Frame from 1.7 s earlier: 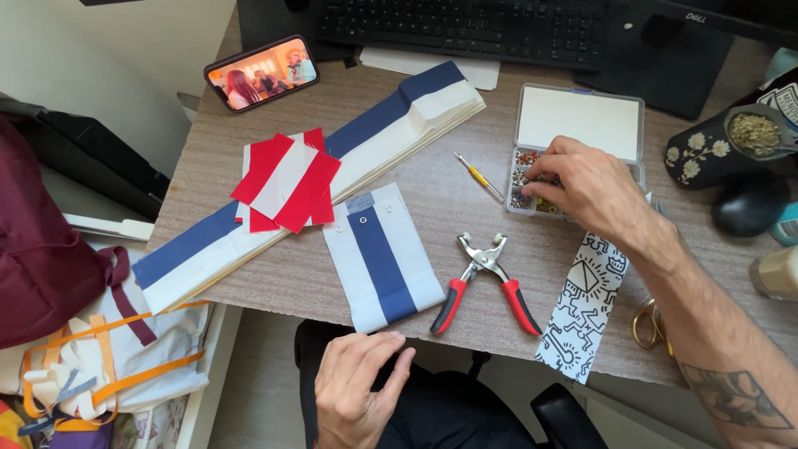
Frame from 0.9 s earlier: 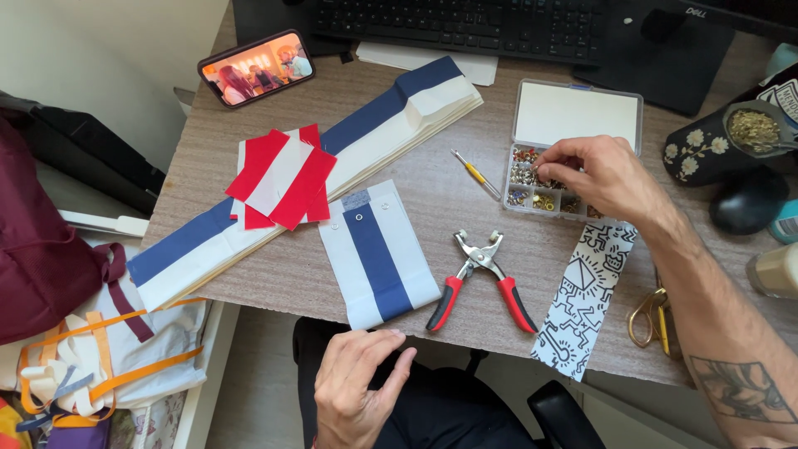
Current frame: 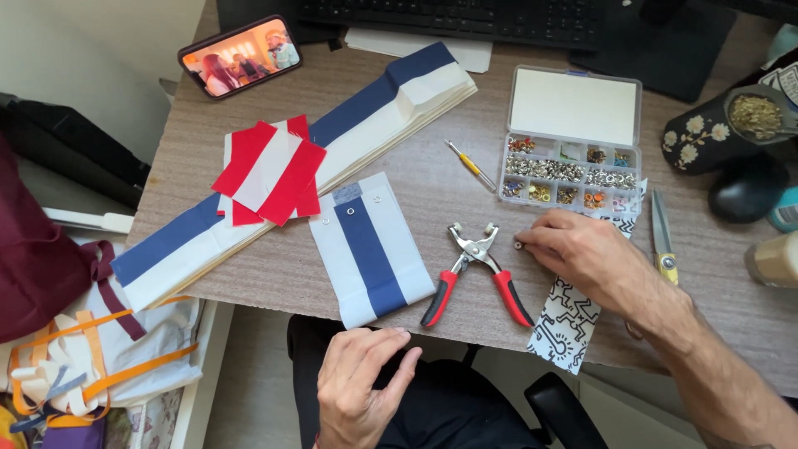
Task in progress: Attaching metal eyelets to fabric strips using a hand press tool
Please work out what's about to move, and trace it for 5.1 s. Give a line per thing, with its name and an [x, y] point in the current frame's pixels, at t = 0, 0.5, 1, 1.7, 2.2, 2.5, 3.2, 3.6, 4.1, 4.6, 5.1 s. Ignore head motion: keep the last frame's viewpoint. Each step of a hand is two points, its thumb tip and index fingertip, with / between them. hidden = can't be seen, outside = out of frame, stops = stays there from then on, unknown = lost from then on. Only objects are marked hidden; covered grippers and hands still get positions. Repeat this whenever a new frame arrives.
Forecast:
right hand: [530, 252]/[518, 238] [551, 179]/[559, 166] [534, 167]/[525, 163] [545, 158]/[546, 155] [532, 161]/[528, 157] [524, 170]/[526, 162] [527, 168]/[538, 157] [531, 170]/[539, 161] [513, 187]/[520, 163] [511, 187]/[518, 166] [517, 188]/[524, 165]

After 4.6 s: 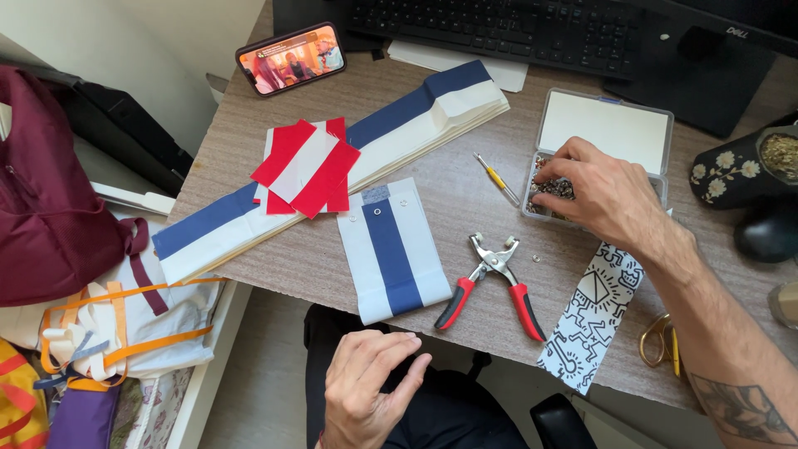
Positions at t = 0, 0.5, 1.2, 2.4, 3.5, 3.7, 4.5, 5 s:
left hand: [427, 349]/[417, 344] [428, 348]/[418, 344] [428, 347]/[422, 343] [433, 346]/[426, 341] [440, 345]/[433, 340] stops
right hand: [535, 204]/[543, 184] [541, 205]/[550, 184] [577, 195]/[571, 185] [600, 194]/[592, 178] [592, 208]/[593, 194] [591, 205]/[593, 196] [592, 217]/[593, 201] [586, 211]/[589, 204]

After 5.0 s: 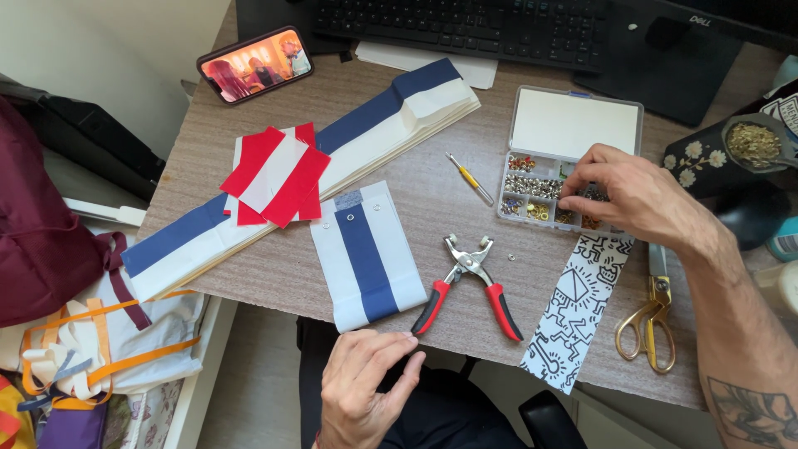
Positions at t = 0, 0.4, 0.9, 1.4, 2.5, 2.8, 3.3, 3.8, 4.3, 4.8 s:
left hand: [421, 346]/[413, 342] [423, 347]/[415, 343] [425, 348]/[417, 343] [466, 362]/[460, 353] [508, 349]/[508, 346] stops
right hand: [564, 204]/[567, 197] [572, 194]/[573, 195] [524, 266]/[528, 259] [565, 225]/[576, 200] [571, 197]/[571, 190] [582, 183]/[576, 182] [571, 199]/[573, 187] [572, 200]/[578, 181] [575, 198]/[578, 184] [567, 198]/[565, 190]

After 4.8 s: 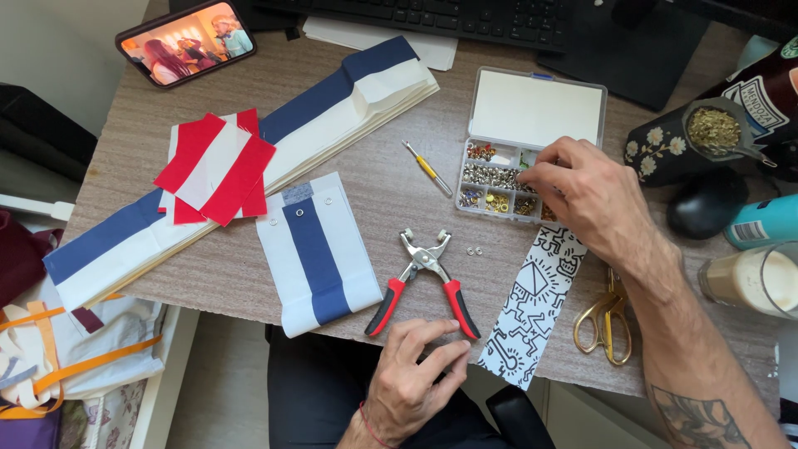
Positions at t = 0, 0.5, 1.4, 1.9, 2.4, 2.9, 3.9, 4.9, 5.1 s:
right hand: [530, 188]/[527, 180] [530, 190]/[529, 179] [549, 203]/[540, 205] [489, 251]/[495, 241] [587, 195]/[578, 179] [577, 196]/[569, 184] [562, 212]/[557, 192] [568, 196]/[566, 190] [575, 193]/[570, 183]

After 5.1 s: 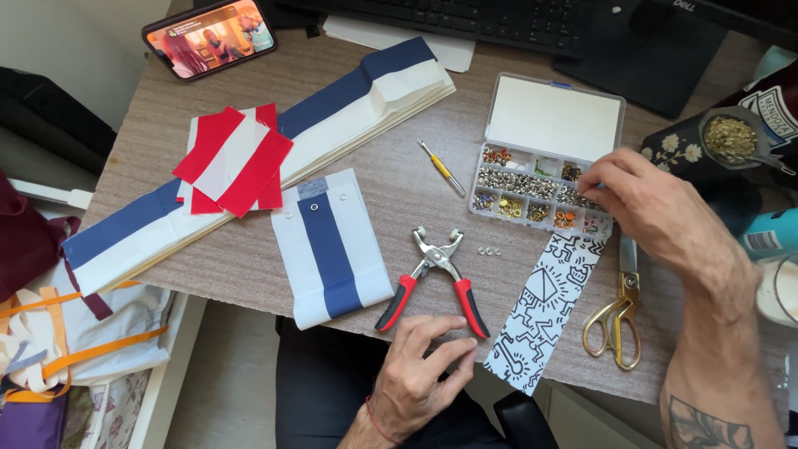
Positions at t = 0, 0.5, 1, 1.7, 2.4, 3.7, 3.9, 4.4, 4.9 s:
left hand: [474, 346]/[471, 343] [474, 345]/[471, 341] [474, 345]/[472, 342] [477, 345]/[475, 342] [475, 345]/[475, 341] [475, 344]/[473, 342] [475, 345]/[473, 341] [462, 345]/[459, 342] [431, 274]/[411, 274]
right hand: [589, 198]/[584, 188] [546, 217]/[542, 201] [501, 249]/[489, 239] [577, 202]/[575, 184] [594, 205]/[602, 189] [511, 252]/[510, 243] [502, 251]/[484, 238] [506, 253]/[500, 241] [514, 246]/[504, 231]

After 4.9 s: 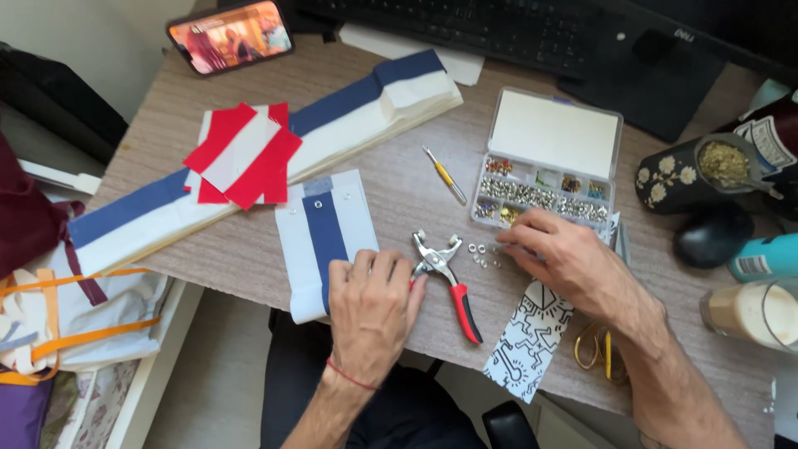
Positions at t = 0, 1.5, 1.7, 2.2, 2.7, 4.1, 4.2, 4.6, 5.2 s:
red-handled eyelet pliers: [436, 259] [387, 392] [366, 393] [344, 409] [351, 427] outside outside outside outside
small silver eyelet: [496, 263] [493, 261] [492, 266] [454, 343] [406, 403] outside outside outside hidden
left hand: [426, 276]/[406, 275] [394, 418]/[393, 362] [364, 425]/[371, 366] [352, 431]/[339, 385] [353, 442]/[344, 402] outside outside outside outside
right hand: [509, 254]/[500, 239] [515, 275]/[502, 255] [509, 292]/[498, 268] [460, 366]/[454, 343] [423, 416]/[413, 403] outside outside outside outside

